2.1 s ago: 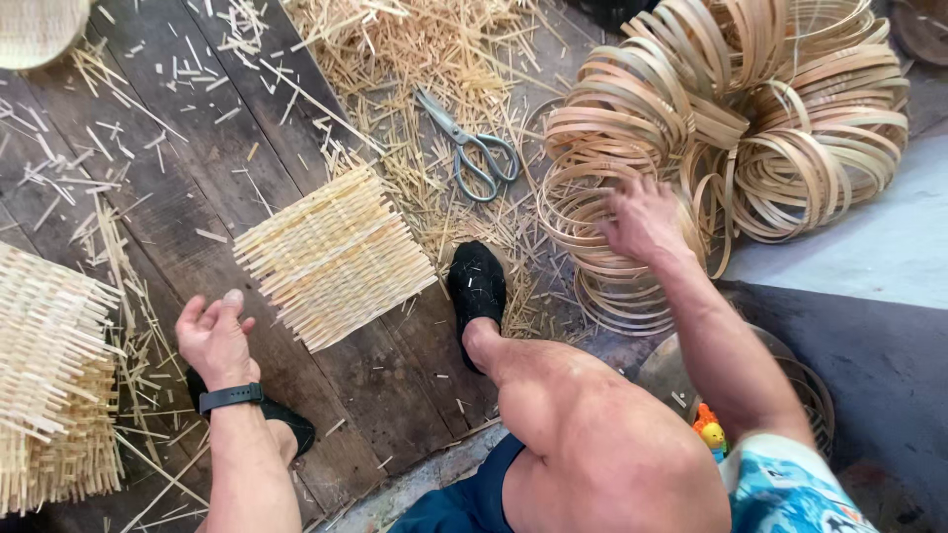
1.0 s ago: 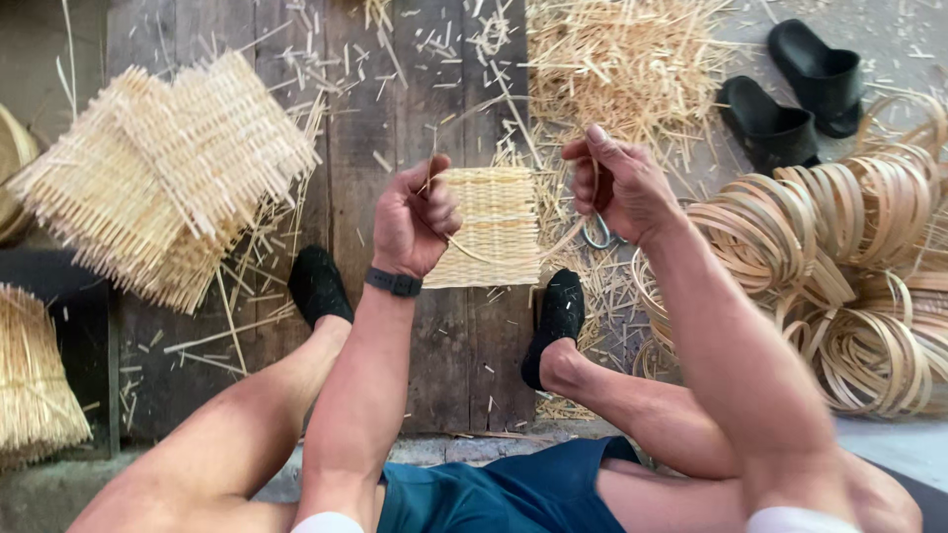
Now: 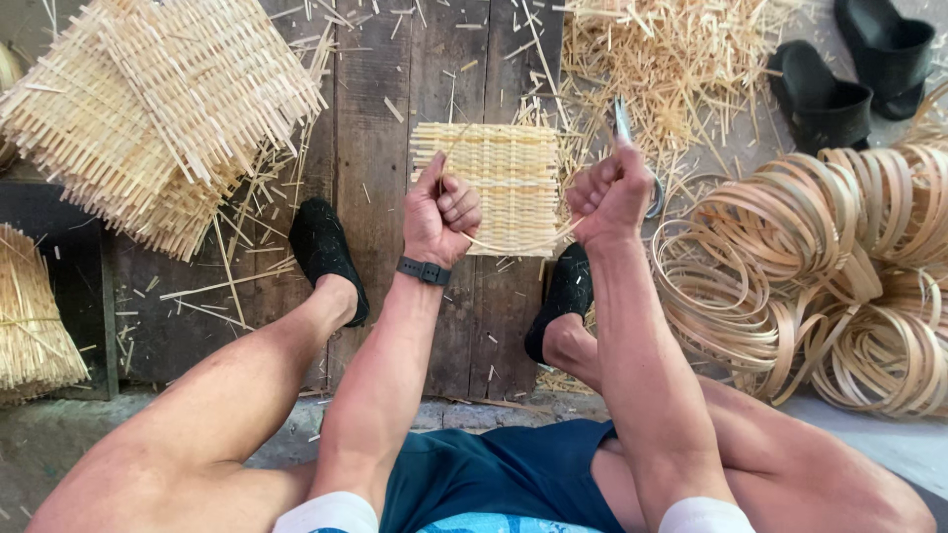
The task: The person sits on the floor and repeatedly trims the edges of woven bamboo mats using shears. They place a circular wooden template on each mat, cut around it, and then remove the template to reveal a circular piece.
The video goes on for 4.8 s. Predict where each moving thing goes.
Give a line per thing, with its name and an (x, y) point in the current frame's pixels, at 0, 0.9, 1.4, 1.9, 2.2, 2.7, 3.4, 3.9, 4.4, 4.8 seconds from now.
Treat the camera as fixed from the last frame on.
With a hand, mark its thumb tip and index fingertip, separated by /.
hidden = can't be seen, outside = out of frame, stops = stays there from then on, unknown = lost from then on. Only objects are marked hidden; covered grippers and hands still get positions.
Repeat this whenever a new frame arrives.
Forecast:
thin bamboo hoop: (518, 190) (492, 203) (493, 205) (491, 203) (489, 210) (499, 192) (495, 208) (494, 210) stops
woven bamboo mat: (489, 190) (489, 190) (489, 190) (489, 190) (489, 190) (501, 174) (496, 200) (494, 205) stops
metal shears: (624, 136) (624, 136) (624, 136) (624, 136) (624, 136) (624, 136) (624, 136) (624, 136) (666, 149) (687, 99)
left hand: (433, 147)/(448, 180) (438, 200)/(430, 194) (439, 209)/(430, 205) (435, 207)/(429, 200) (465, 161)/(463, 154) (490, 143)/(492, 144) (484, 145)/(482, 160) (477, 229)/(486, 227) (524, 229)/(496, 172) (509, 248)/(510, 181)
right hand: (623, 136)/(615, 176) (546, 197)/(554, 186) (544, 196)/(552, 189) (544, 199)/(548, 194) (520, 211)/(530, 182) (468, 247)/(464, 203) (514, 146)/(507, 152) (659, 208)/(662, 207) (611, 239)/(631, 223) (597, 226)/(596, 241)

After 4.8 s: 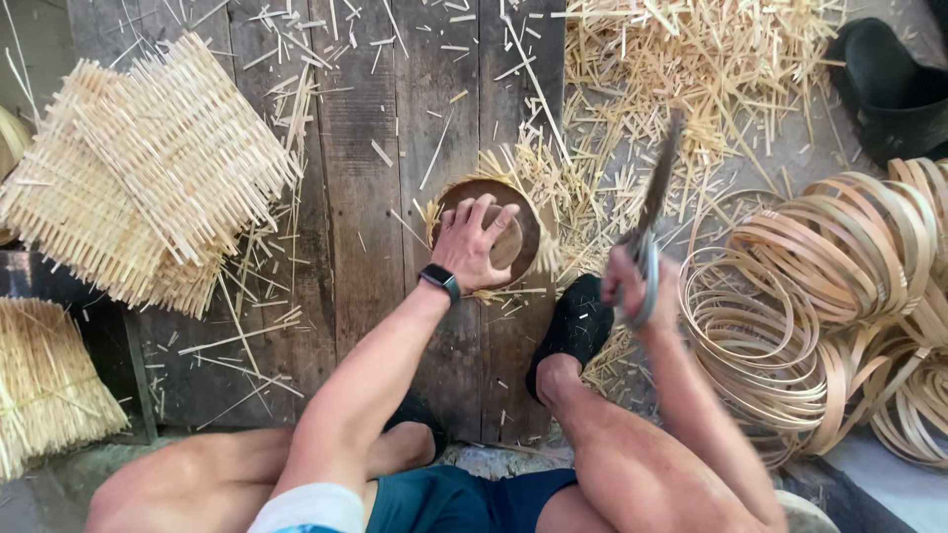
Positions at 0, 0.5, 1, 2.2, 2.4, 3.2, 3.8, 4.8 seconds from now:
metal shears: (647, 230) (600, 258) (597, 218) (581, 212) (571, 209) stops
left hand: (512, 268)/(509, 198) (523, 257)/(487, 191) (528, 269)/(516, 199) (507, 279)/(516, 209) (502, 282)/(519, 216) (510, 280)/(500, 207) (480, 287)/(512, 226) (516, 271)/(490, 202)
right hand: (609, 255)/(609, 269) (583, 274)/(608, 282) (610, 233)/(633, 225) (610, 218)/(624, 206) (598, 225)/(617, 214) (606, 219)/(616, 216) (581, 231)/(607, 203) (582, 238)/(612, 203)

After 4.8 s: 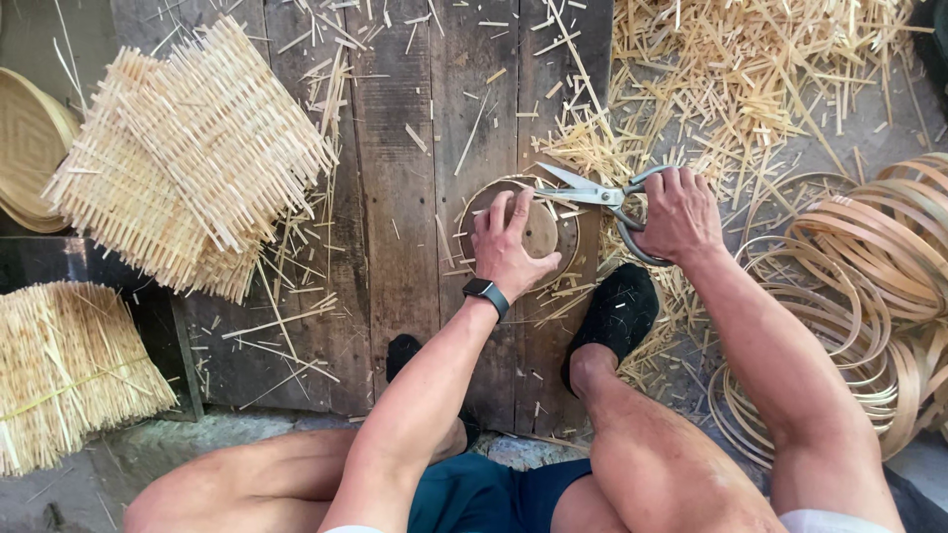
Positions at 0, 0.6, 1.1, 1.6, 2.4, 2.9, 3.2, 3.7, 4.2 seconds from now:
thin bamboo hoop: (520, 234) (520, 236) (520, 240) (539, 240) (541, 240) (545, 216) (542, 213) (560, 213) (574, 209)
round wooden template with knob: (521, 234) (522, 236) (522, 241) (539, 241) (543, 240) (545, 209) (542, 210) (571, 226) (582, 221)
metal shears: (609, 197) (635, 200) (624, 194) (705, 170) stops
left hand: (555, 258)/(529, 187) (547, 272)/(549, 199) (526, 289)/(566, 230) (531, 176)/(520, 170) (490, 225)/(483, 220) (496, 240)/(503, 236) (519, 250)/(521, 250) (542, 236)/(532, 199) (546, 210)/(547, 180)
right hand: (626, 223)/(659, 186) (639, 215)/(670, 214) (644, 214)/(666, 217) (605, 230)/(614, 220) (594, 247)/(602, 247) (593, 246)/(588, 248) (579, 246)/(574, 250) (556, 241)/(599, 210) (563, 232)/(599, 216)

